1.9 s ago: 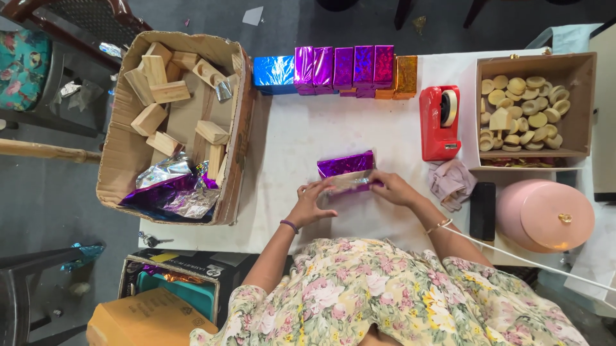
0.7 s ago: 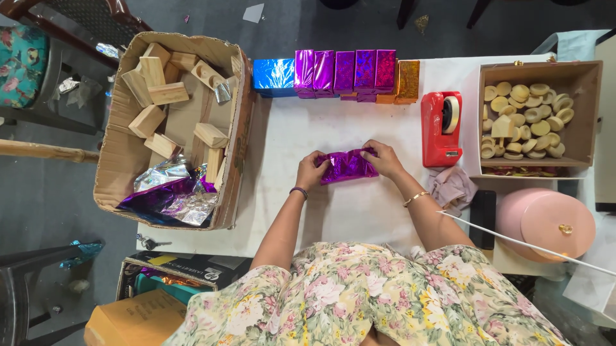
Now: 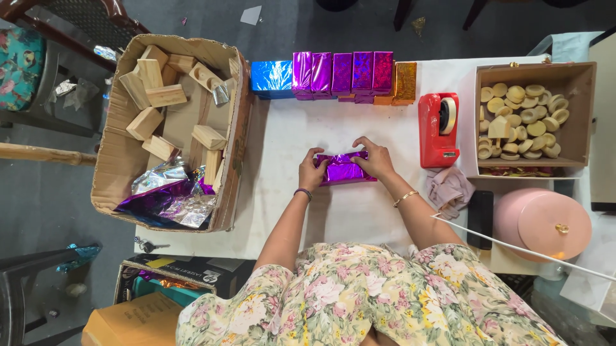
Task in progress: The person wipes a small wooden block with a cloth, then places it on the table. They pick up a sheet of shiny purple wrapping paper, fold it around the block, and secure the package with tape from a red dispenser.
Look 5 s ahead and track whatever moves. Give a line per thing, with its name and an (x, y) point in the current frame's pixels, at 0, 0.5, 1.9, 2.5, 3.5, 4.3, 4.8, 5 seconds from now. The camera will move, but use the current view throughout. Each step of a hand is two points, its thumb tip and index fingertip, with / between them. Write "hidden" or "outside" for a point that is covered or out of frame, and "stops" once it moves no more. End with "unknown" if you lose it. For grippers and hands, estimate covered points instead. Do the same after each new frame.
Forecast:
wooden block in shiny purple wrapping paper: (346, 168) (343, 170) (352, 172) (342, 178) (350, 169) (352, 181) (353, 172) (353, 172)
left hand: (327, 160)/(324, 153) (314, 158)/(305, 148) (340, 184)/(340, 168) (341, 188)/(343, 173) (343, 186)/(336, 169) (339, 190)/(355, 175) (346, 174)/(346, 162) (344, 170)/(345, 164)
right hand: (351, 160)/(355, 146) (352, 162)/(357, 147) (374, 174)/(376, 161) (354, 180)/(350, 174) (386, 148)/(379, 142) (363, 190)/(351, 177) (360, 185)/(364, 158) (359, 184)/(370, 160)

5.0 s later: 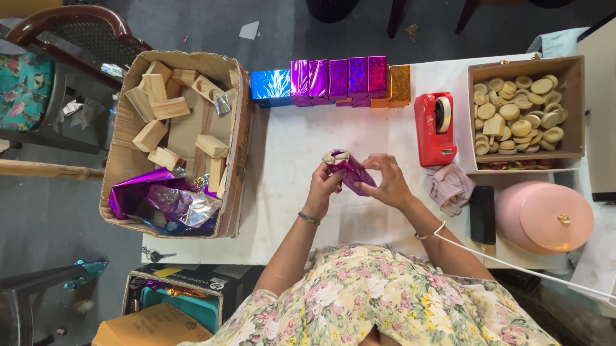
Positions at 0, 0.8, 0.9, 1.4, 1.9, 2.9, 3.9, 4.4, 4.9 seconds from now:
wooden block in shiny purple wrapping paper: (351, 172) (351, 180) (352, 179) (354, 179) (354, 177) (360, 178) (369, 186) (367, 188) (363, 189)
left hand: (343, 171)/(343, 164) (341, 161)/(346, 164) (335, 158)/(342, 160) (339, 163)/(344, 152) (346, 166)/(343, 150) (354, 169)/(359, 166) (357, 183)/(364, 173) (363, 188)/(356, 164) (362, 194)/(368, 174)
right hand: (358, 184)/(367, 160) (358, 193)/(353, 169) (359, 192)/(353, 168) (360, 193)/(355, 167) (360, 191)/(358, 166) (368, 191)/(370, 151) (374, 192)/(372, 159) (376, 195)/(370, 172) (373, 195)/(369, 170)

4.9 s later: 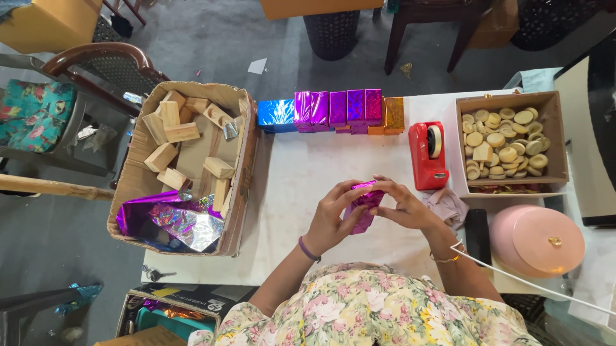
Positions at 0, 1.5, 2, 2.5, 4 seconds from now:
wooden block in shiny purple wrapping paper: (364, 205) (359, 189) (357, 188) (359, 188) (348, 186)
left hand: (363, 207)/(368, 188) (356, 205)/(367, 202) (355, 203)/(366, 200) (358, 203)/(368, 200) (359, 209)/(371, 202)
right hand: (373, 213)/(369, 189) (442, 164)/(445, 165) (442, 172)/(455, 167) (441, 177)/(451, 174) (375, 199)/(391, 184)

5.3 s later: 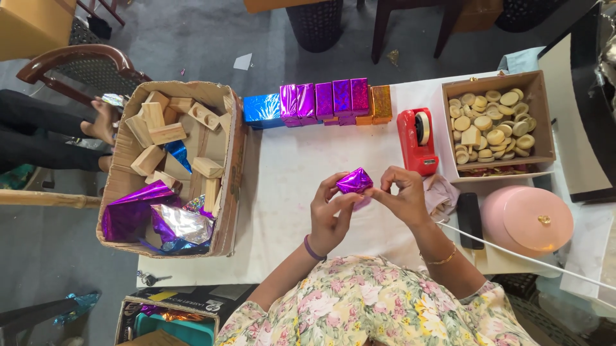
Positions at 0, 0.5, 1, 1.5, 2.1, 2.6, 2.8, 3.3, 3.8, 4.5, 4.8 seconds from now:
wooden block in shiny purple wrapping paper: (354, 185) (352, 191) (360, 185) (345, 186) stops
left hand: (352, 200)/(360, 195) (340, 193)/(339, 180) (330, 199)/(326, 175) (349, 193)/(345, 177) (336, 176)/(338, 173) (339, 176)/(341, 174) (343, 176)/(345, 170) (330, 180)/(333, 168) (345, 183)/(345, 177) (344, 185)/(345, 180) (342, 185)/(343, 182)
right hand: (368, 192)/(387, 192) (360, 209)/(364, 167) (360, 195)/(368, 159) (348, 193)/(348, 166) (356, 185)/(350, 173) (354, 181)/(350, 172) (352, 180)/(350, 172) (351, 182)/(349, 175) (353, 183)/(351, 176) (352, 187)/(350, 180) (352, 186)/(349, 182)

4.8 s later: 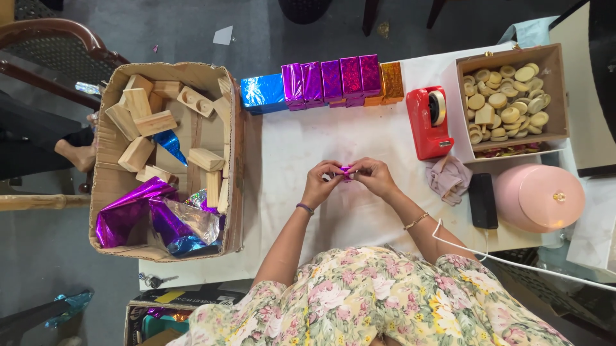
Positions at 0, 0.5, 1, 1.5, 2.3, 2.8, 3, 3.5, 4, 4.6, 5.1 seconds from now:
left hand: (343, 175)/(343, 172) (344, 184)/(344, 174) (343, 172)/(343, 167) (347, 171)/(343, 161) (354, 176)/(350, 164) (352, 174)/(347, 162) (349, 171)/(344, 160) (346, 168)/(340, 158) (348, 172)/(341, 160) (347, 172)/(340, 160) (341, 171)/(335, 161)
right hand: (352, 175)/(349, 171) (353, 178)/(351, 171) (355, 180)/(351, 176) (375, 162)/(377, 154) (443, 134)/(446, 134) (446, 143)/(460, 134) (445, 146)/(451, 143) (414, 166)/(415, 162) (357, 174)/(367, 160) (353, 169)/(363, 162) (350, 171)/(356, 168)

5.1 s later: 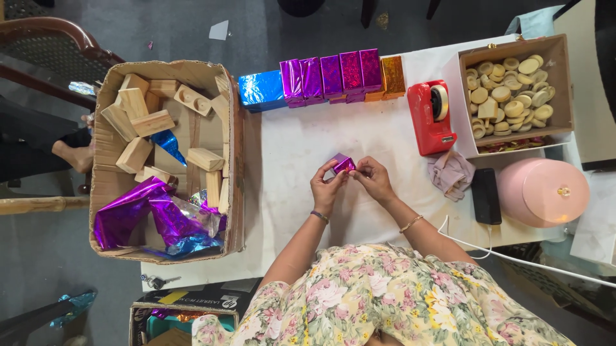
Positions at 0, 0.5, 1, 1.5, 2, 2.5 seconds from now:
wooden block in shiny purple wrapping paper: (342, 164) (340, 164) (339, 170) (346, 183) (360, 171) (365, 164)
left hand: (342, 171)/(336, 160) (339, 169)/(334, 158) (349, 178)/(333, 164) (335, 184)/(326, 172) (326, 177)/(314, 162) (318, 181)/(308, 165)
right hand: (351, 171)/(358, 168) (353, 163)/(363, 159) (371, 166)/(366, 167) (354, 180)/(356, 175) (375, 177)/(362, 156) (351, 180)/(377, 148)

